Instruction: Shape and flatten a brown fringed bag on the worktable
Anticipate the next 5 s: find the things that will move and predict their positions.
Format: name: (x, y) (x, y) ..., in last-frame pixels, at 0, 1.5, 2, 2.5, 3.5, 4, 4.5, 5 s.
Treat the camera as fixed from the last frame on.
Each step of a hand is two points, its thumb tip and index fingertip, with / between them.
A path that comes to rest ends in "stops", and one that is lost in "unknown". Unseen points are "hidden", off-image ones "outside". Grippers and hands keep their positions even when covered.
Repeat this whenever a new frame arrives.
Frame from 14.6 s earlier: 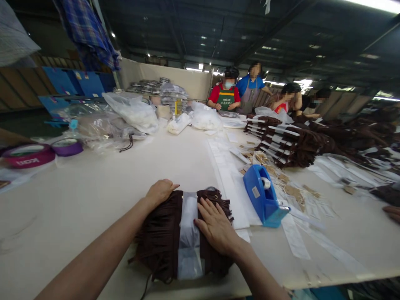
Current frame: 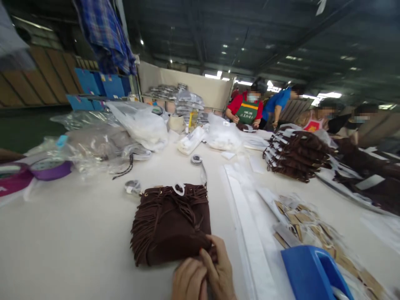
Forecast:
brown fringed bag with wrapped straps: (173, 225) outside outside outside outside outside outside outside
right hand: (203, 253)/(205, 239) outside (199, 278)/(199, 252) (192, 270)/(189, 251) outside outside outside outside

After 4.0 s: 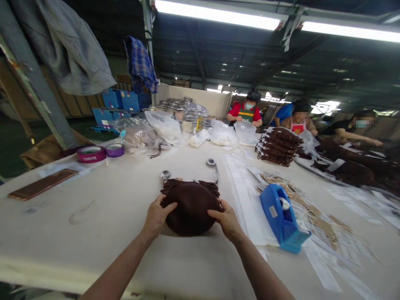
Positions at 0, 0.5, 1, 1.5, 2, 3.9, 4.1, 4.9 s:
brown fringed bag with wrapped straps: (191, 207) (188, 208) (188, 208) (189, 208) (186, 208) (186, 215) (188, 212) (187, 220)
left hand: (176, 202)/(170, 200) (161, 211)/(162, 210) (173, 209)/(169, 205) (167, 209)/(163, 202) (168, 207)/(162, 203) (158, 229)/(155, 223) (159, 225)/(157, 215) (183, 226)/(202, 221)
right hand: (208, 213)/(210, 201) (205, 211)/(207, 203) (215, 204)/(208, 202) (214, 211)/(216, 209) (208, 212)/(213, 212) (212, 234)/(219, 230) (211, 233)/(216, 229) (214, 232)/(213, 215)

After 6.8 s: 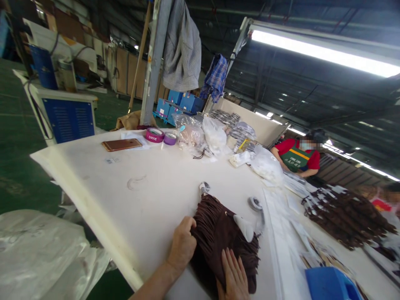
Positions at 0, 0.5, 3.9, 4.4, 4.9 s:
left hand: (188, 237)/(194, 233) (198, 220)/(195, 229) unknown

